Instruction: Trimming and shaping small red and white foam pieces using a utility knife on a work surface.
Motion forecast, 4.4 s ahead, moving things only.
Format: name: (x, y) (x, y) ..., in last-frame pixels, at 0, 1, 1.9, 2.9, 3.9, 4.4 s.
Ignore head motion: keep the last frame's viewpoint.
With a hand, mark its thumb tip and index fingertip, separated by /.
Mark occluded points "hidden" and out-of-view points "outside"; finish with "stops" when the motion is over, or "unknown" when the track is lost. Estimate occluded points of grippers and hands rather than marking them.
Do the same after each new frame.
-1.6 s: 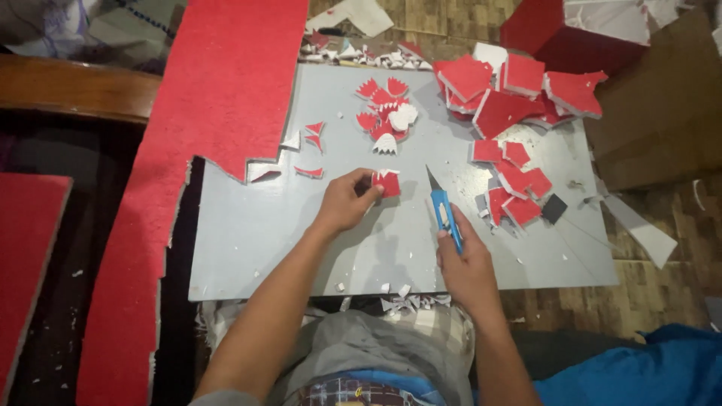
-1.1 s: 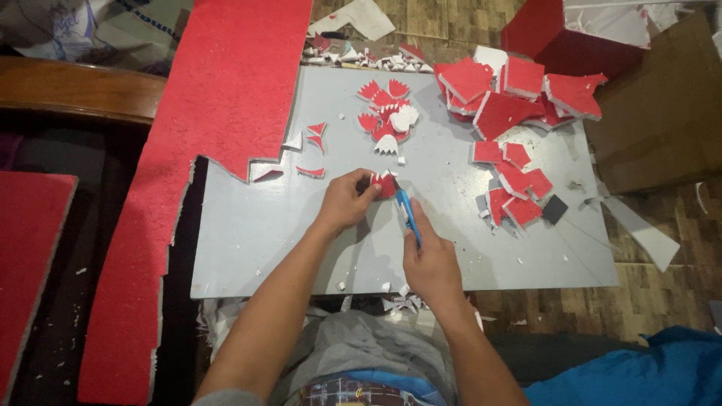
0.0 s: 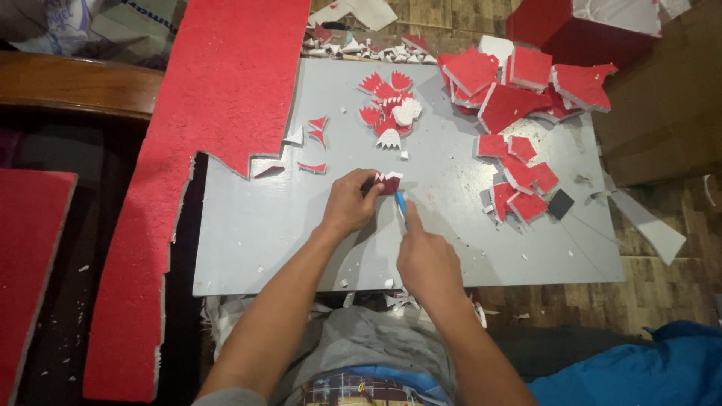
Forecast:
blue utility knife: (402, 203) (410, 208) (424, 180) (421, 177) (437, 225) (475, 254)
red foam piece with serrated edge: (388, 184) (387, 184) (393, 196) (391, 200) (393, 185) (416, 196)
left hand: (379, 186)/(379, 178) (380, 187)/(381, 179) (384, 196)/(385, 191) (386, 201)/(385, 196) (391, 188)/(389, 182) (414, 204)/(410, 200)
right hand: (412, 235)/(414, 205) (415, 227)/(415, 202) (413, 203)/(422, 187) (401, 197)/(416, 181) (421, 251)/(435, 235) (475, 272)/(470, 261)

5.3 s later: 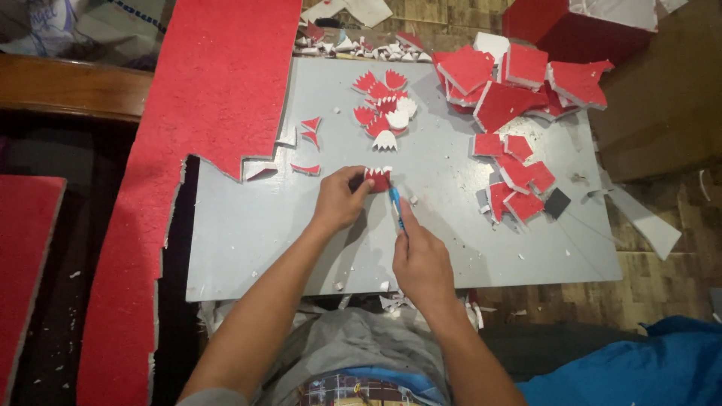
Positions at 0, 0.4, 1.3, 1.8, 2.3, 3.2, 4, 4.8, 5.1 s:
blue utility knife: (397, 204) (392, 200) (401, 208) (408, 209) (397, 209) (395, 198) (388, 188) (405, 207) (400, 204)
right hand: (404, 235)/(403, 201) (404, 235)/(399, 202) (408, 227)/(408, 198) (418, 236)/(416, 202) (405, 232)/(403, 200) (406, 226)/(402, 196) (399, 220)/(396, 190) (415, 228)/(413, 202) (409, 221)/(408, 197)

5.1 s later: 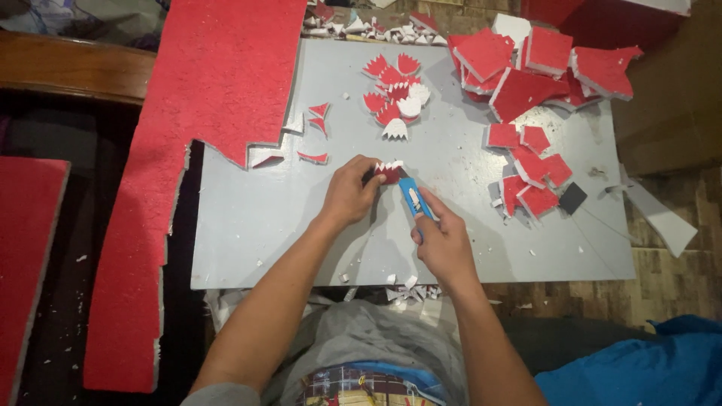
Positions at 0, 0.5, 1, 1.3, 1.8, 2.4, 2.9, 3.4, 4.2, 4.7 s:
blue utility knife: (413, 200) (410, 197) (439, 220) (416, 203) (410, 198) (403, 187) (404, 201) (398, 196) (394, 200) (407, 244)
red foam piece with serrated edge: (389, 171) (391, 172) (389, 173) (388, 172) (387, 171) (386, 172) (387, 171) (382, 176) (378, 170) (375, 166)
right hand: (421, 218)/(421, 193) (416, 214)/(420, 188) (438, 244)/(447, 209) (421, 230)/(426, 196) (416, 226)/(419, 193) (407, 217)/(411, 188) (409, 228)/(414, 197) (408, 224)/(406, 191) (397, 224)/(401, 193) (411, 274)/(418, 236)

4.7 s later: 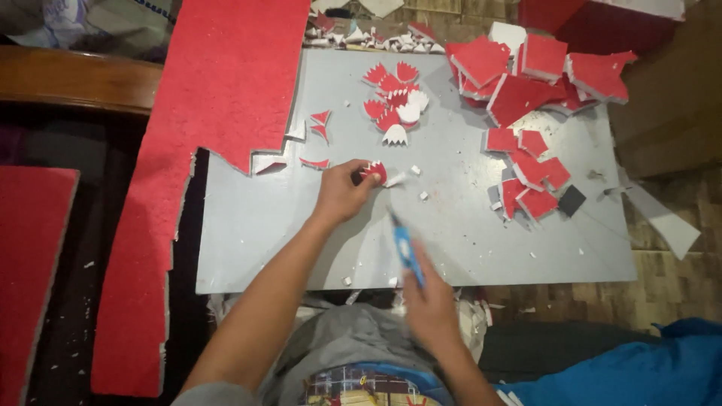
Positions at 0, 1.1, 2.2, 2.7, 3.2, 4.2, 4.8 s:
blue utility knife: (406, 248) (428, 286) (460, 160) (446, 194) (422, 207) (405, 201) (405, 199)
red foam piece with serrated edge: (375, 173) (373, 128) stops
small red foam square: (501, 140) (501, 140) (414, 196) (392, 174) (389, 167) stops
left hand: (374, 179)/(371, 169) (416, 205)/(415, 189) (397, 205)/(393, 189) (378, 186)/(375, 178) (374, 177)/(373, 169) (375, 174)/(373, 163) (375, 173)/(372, 162)
right hand: (410, 277)/(417, 241) (434, 366)/(437, 331) (413, 218)/(425, 182) (425, 214)/(454, 176) (420, 227)/(431, 191) (405, 220)/(411, 192) (405, 216)/(411, 188)

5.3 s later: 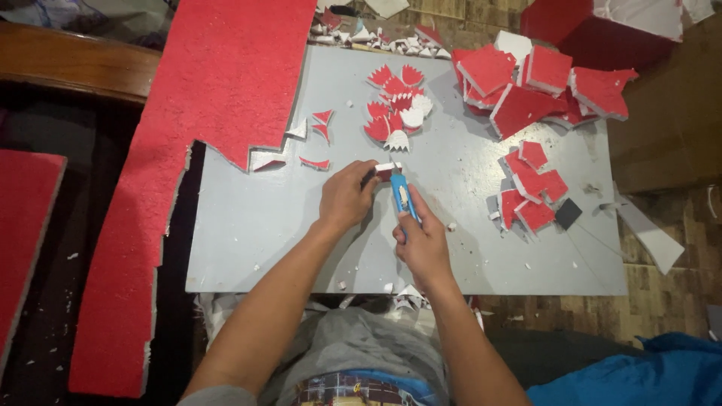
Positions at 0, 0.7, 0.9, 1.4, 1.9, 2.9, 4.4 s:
blue utility knife: (402, 195) (398, 194) (402, 192) (403, 199) (403, 197) (393, 198) (420, 215)
right hand: (403, 214)/(408, 186) (401, 213)/(404, 184) (404, 209)/(409, 181) (406, 217)/(410, 189) (407, 212)/(409, 185) (398, 213)/(399, 184) (420, 243)/(425, 204)

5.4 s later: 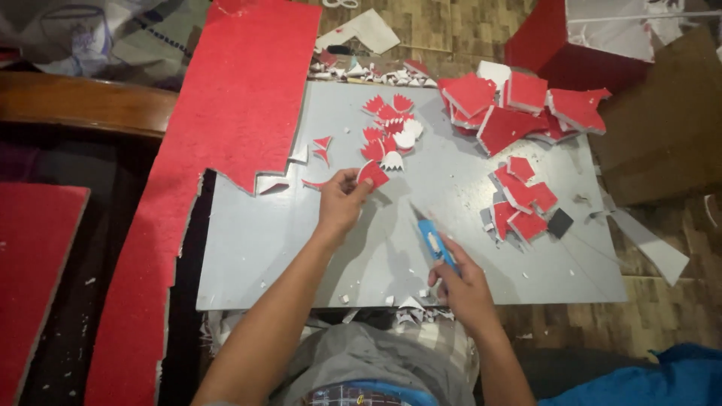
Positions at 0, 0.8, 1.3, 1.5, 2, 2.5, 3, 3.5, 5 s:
blue utility knife: (434, 242) (403, 212) (397, 209) (396, 211) (396, 209) (394, 207) (393, 200) (389, 195) (398, 211)
small red foam square: (372, 175) (388, 187) stops
left hand: (372, 183)/(365, 175) (381, 195)/(380, 189) stops
right hand: (439, 266)/(437, 238) (407, 236)/(409, 204) (402, 237)/(404, 205) (401, 237)/(404, 206) (401, 237)/(404, 205) (400, 235)/(403, 205) (400, 231)/(400, 199) (400, 224)/(400, 193) (403, 227)/(404, 202)

